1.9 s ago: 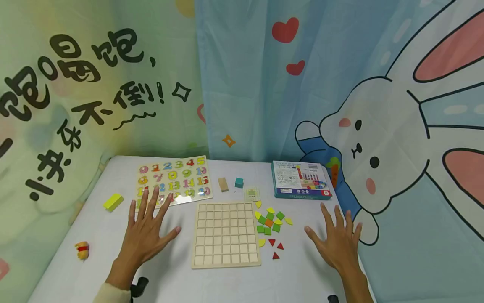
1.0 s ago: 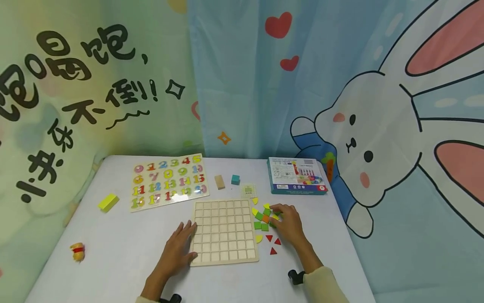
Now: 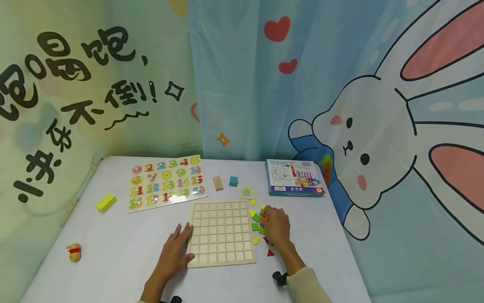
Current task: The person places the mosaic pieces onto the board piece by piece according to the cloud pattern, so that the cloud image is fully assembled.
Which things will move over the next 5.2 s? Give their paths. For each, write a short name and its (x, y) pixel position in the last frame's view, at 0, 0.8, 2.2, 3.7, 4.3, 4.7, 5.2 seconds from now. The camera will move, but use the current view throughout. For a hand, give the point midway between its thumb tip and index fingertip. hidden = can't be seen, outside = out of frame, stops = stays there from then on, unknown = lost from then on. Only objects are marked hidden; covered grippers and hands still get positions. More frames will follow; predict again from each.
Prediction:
orange square tile: (262, 221) (220, 212) stops
yellow quarter-circle tile: (253, 202) (253, 202) (256, 201) (227, 214) stops
yellow quarter-circle tile: (264, 207) (264, 207) hidden hidden (265, 207) (263, 207) (244, 215)
right hand: (265, 216) (228, 209) (261, 199) (250, 205) (270, 206) (268, 205) (249, 213)

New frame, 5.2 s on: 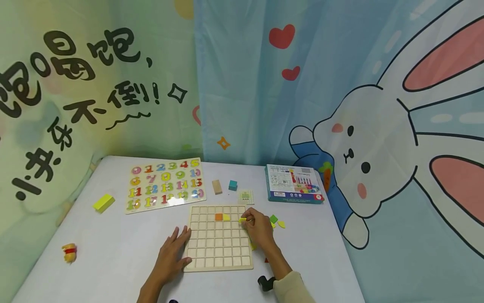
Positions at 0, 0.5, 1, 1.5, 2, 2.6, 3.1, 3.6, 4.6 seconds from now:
yellow quarter-circle tile: (273, 225) (273, 225) (273, 225) (273, 225) (273, 225) (259, 226) (236, 236) stops
right hand: (248, 217) (244, 219) (243, 222) (248, 222) (278, 223) (263, 222) (242, 229) (242, 228) (274, 217)

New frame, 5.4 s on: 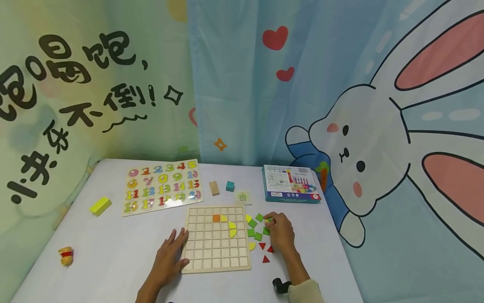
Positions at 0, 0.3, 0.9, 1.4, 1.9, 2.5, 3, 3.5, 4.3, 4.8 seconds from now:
yellow quarter-circle tile: (268, 221) (245, 222) (210, 215) stops
yellow quarter-circle tile: (249, 219) (249, 219) (249, 219) (249, 219) (248, 218) (248, 217) (248, 217) (230, 218) (200, 227) (200, 227)
right hand: (270, 218) (249, 220) (215, 213) (216, 217) (247, 213) (255, 215) (254, 214) (235, 215) (208, 223) (218, 224)

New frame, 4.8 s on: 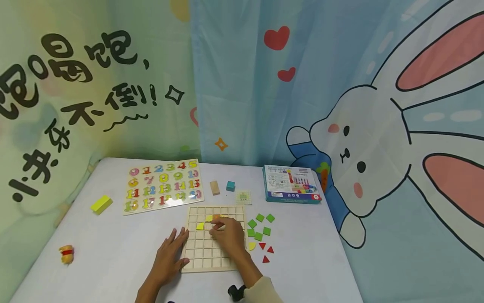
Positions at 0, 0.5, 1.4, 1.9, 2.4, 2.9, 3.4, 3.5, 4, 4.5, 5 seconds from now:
yellow quarter-circle tile: (252, 246) (253, 245) (245, 243) (204, 236) (200, 234) stops
green square tile: (252, 223) (252, 223) (252, 223) (252, 223) (252, 223) (252, 223) (252, 224) (252, 223) (250, 220) (213, 226) (208, 225)
right hand: (219, 224) (255, 241) (250, 240) (212, 231) (208, 230) (228, 224) (257, 222) (257, 221) (253, 216) (222, 221) (216, 222)

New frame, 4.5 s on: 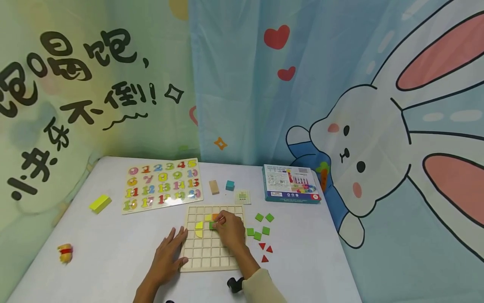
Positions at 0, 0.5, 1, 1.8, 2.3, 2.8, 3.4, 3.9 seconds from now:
green square tile: (250, 231) (250, 231) (250, 231) (250, 230) (221, 226) (215, 225) stops
right hand: (221, 220) (215, 222) (246, 224) (255, 226) (229, 221) (223, 221) (255, 212) (262, 215)

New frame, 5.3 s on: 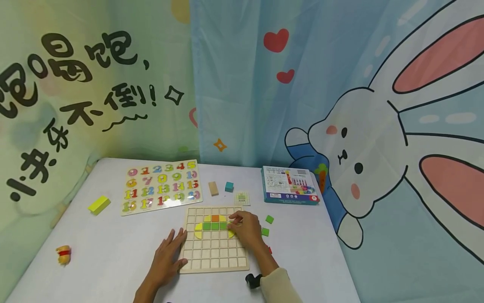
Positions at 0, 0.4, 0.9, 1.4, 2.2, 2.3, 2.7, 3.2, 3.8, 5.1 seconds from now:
green square tile: (269, 220) (270, 217) (265, 220) (229, 229) (224, 234) stops
green square tile: (257, 237) (257, 237) (257, 237) hidden hidden hidden (257, 236) (247, 233) (214, 234) (215, 235)
right hand: (236, 219) (268, 213) (269, 216) (238, 224) (238, 228) (246, 226) (261, 234) (252, 229) (223, 230) (270, 230)

